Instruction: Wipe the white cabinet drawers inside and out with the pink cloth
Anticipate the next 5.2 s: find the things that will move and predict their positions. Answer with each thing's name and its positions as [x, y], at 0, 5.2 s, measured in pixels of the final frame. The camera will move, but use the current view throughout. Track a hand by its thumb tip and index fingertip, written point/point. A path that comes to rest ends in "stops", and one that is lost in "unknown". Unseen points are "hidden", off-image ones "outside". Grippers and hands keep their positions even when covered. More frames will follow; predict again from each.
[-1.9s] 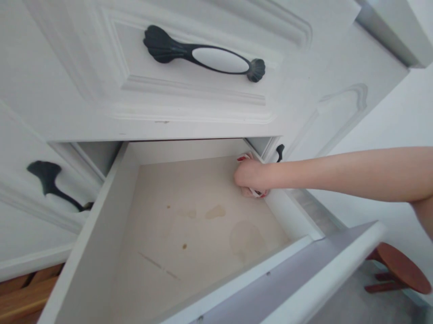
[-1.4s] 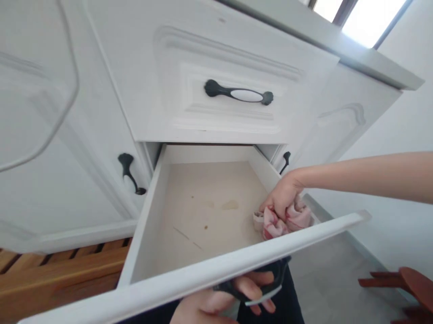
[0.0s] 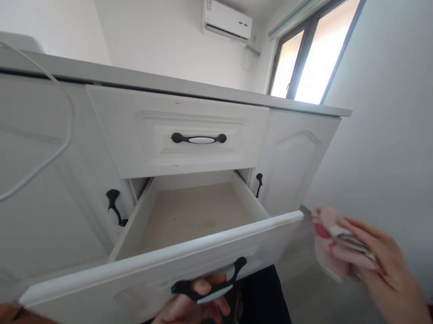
pink patterned cloth: [338, 245] [243, 202]
white drawer with black handle: [193, 241] [200, 193]
left hand: [187, 323]/[204, 283] [207, 301]/[204, 300]
right hand: [352, 243]/[343, 224] [242, 208]/[233, 208]

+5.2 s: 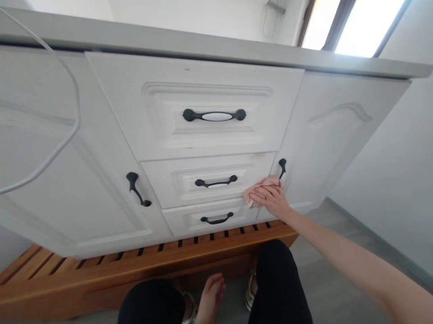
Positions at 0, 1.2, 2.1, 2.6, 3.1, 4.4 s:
pink patterned cloth: [260, 191] [282, 274] [178, 212] [181, 276] [199, 262] [204, 249]
white drawer with black handle: [215, 218] [219, 240] [220, 270] [226, 264] [217, 258] [217, 258]
left hand: [222, 279]/[220, 277] [218, 283]/[214, 274] [216, 322]/[221, 320] outside/[219, 314] outside [189, 281]/[189, 279]
right hand: [260, 198]/[249, 197] [280, 258]/[271, 255] [179, 212]/[173, 210] [186, 272]/[174, 274] [207, 285]/[201, 291] [202, 281]/[189, 277]

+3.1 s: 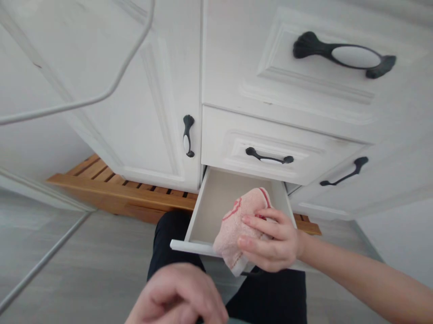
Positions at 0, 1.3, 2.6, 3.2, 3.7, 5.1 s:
pink patterned cloth: [242, 227] [251, 218] outside outside outside [261, 300]
left hand: [191, 282]/[204, 279] [239, 242]/[240, 240] outside outside outside/[272, 292] [248, 273]/[261, 269]
right hand: [250, 251]/[244, 253] [245, 245]/[235, 237] outside outside outside [268, 309]/[251, 303]

